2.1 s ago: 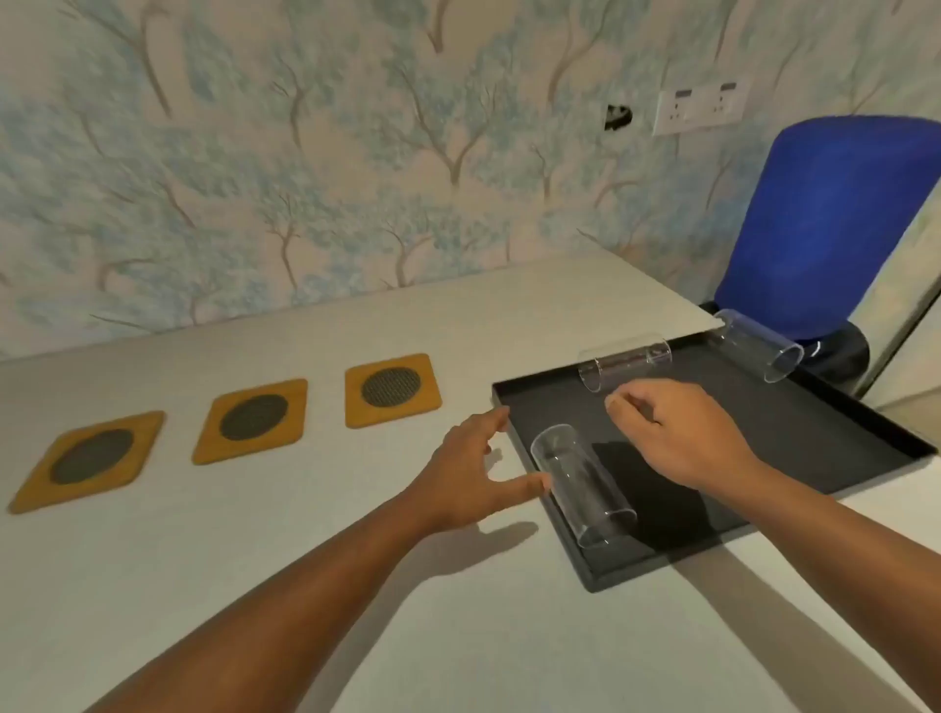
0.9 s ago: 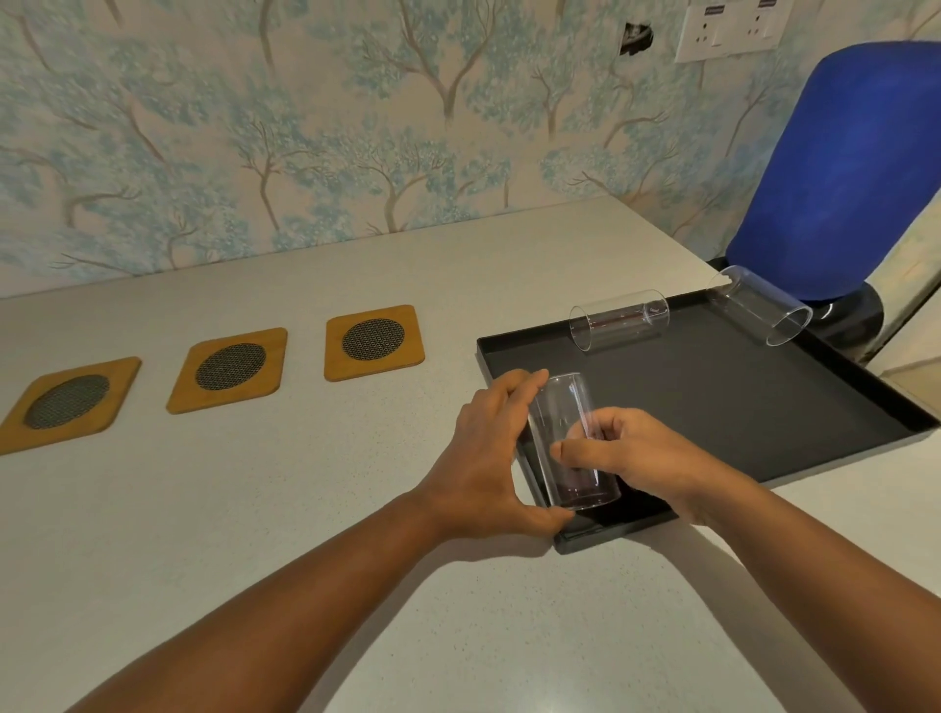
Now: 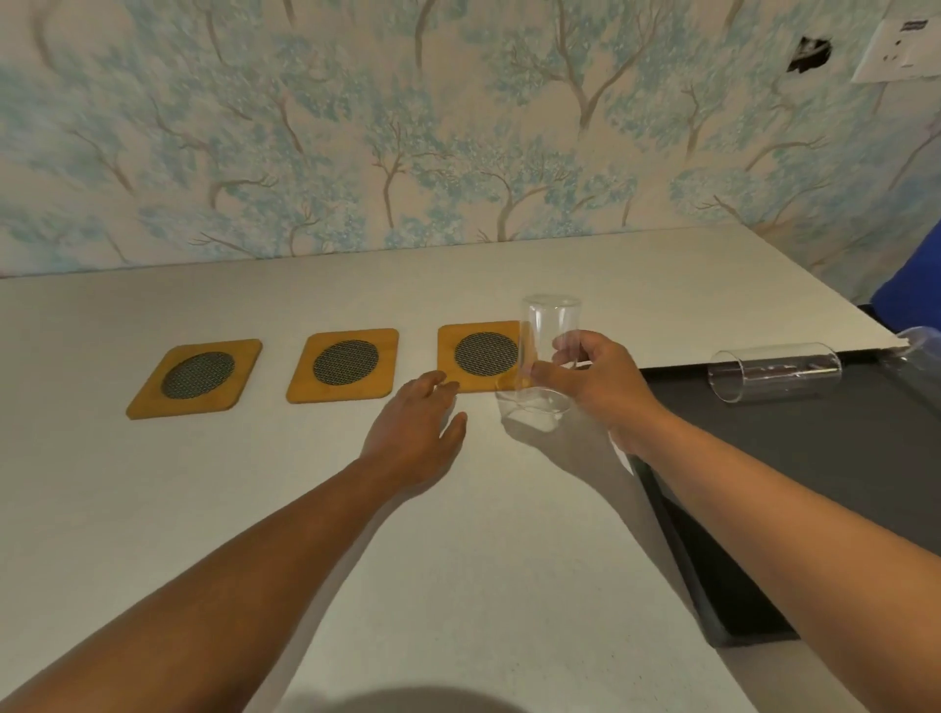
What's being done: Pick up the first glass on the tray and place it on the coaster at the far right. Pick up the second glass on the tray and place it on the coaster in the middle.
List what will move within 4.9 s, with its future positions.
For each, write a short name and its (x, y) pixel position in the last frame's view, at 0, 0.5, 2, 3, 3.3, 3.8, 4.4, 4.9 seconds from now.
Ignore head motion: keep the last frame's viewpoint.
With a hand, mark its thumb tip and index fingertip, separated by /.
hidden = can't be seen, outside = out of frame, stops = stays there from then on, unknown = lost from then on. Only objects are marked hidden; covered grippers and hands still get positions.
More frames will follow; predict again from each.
clear drinking glass: (548, 353) (490, 318) stops
left hand: (460, 413)/(453, 385) (453, 399)/(452, 384) (455, 394)/(452, 377) (452, 397)/(451, 372) (499, 399)/(506, 378) (676, 393)/(664, 358) (683, 405)/(672, 357) (679, 392)/(665, 330)
right hand: (522, 364)/(545, 351) (474, 334)/(499, 319) (469, 360)/(504, 305) (491, 365)/(534, 283) (594, 361)/(614, 296) (804, 396)/(779, 323) (826, 380)/(775, 337) (806, 398)/(807, 333)

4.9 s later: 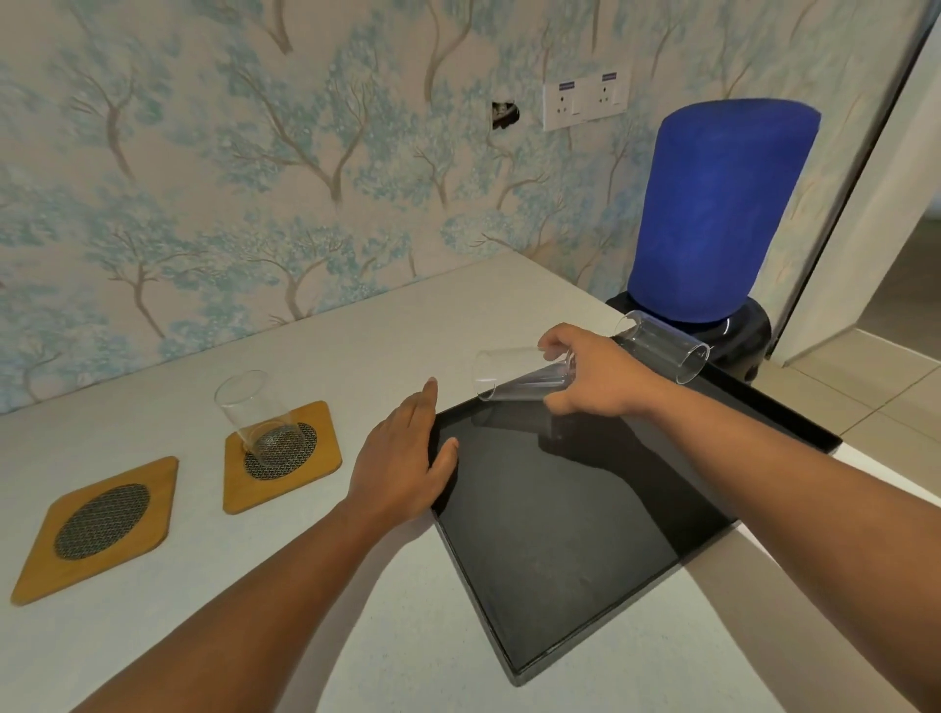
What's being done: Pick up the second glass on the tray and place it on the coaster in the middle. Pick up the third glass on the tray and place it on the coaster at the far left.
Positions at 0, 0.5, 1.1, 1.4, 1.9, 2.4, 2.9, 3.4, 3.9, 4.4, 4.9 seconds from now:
clear drinking glass: (523, 373) (431, 400) (85, 495) (69, 488) (68, 488) (89, 483) stops
left hand: (453, 435)/(428, 380) (291, 529)/(297, 504) outside (11, 625)/(28, 597) (9, 620)/(31, 587) (8, 619)/(29, 585) (9, 619)/(30, 585) (9, 619)/(30, 582) (13, 618)/(29, 582) (33, 633)/(30, 646) (422, 482)/(417, 466)
right hand: (551, 406)/(540, 348) (420, 411)/(436, 366) (69, 508)/(95, 455) (44, 495)/(74, 440) (20, 505)/(76, 434) (64, 546)/(132, 443) (70, 538)/(124, 455) (68, 540)/(119, 461) (57, 550)/(121, 463) (113, 530)/(142, 440) (506, 416)/(522, 361)

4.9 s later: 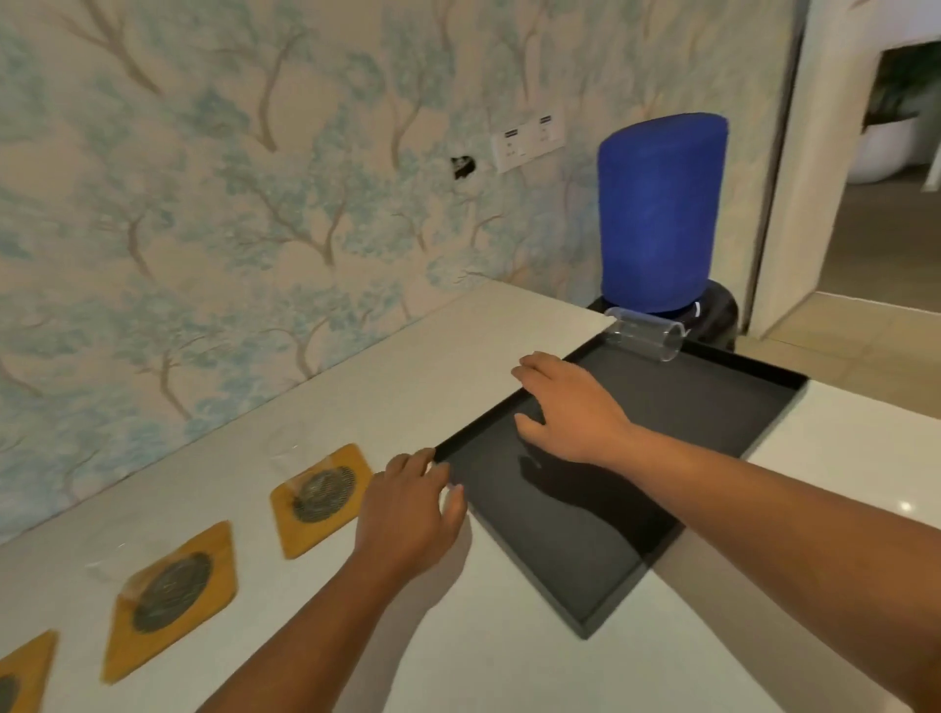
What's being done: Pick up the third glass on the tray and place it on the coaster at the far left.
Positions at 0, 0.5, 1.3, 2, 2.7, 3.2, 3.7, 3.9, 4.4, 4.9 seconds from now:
clear drinking glass: (643, 334) (643, 334) (626, 331) (455, 403) outside outside outside stops
left hand: (464, 483)/(455, 475) (584, 431)/(566, 428) (583, 425)/(568, 434) (430, 503)/(426, 502) outside outside outside stops
right hand: (524, 413)/(526, 365) (632, 362)/(640, 322) (634, 349)/(641, 326) (438, 445)/(454, 384) outside outside outside outside outside outside

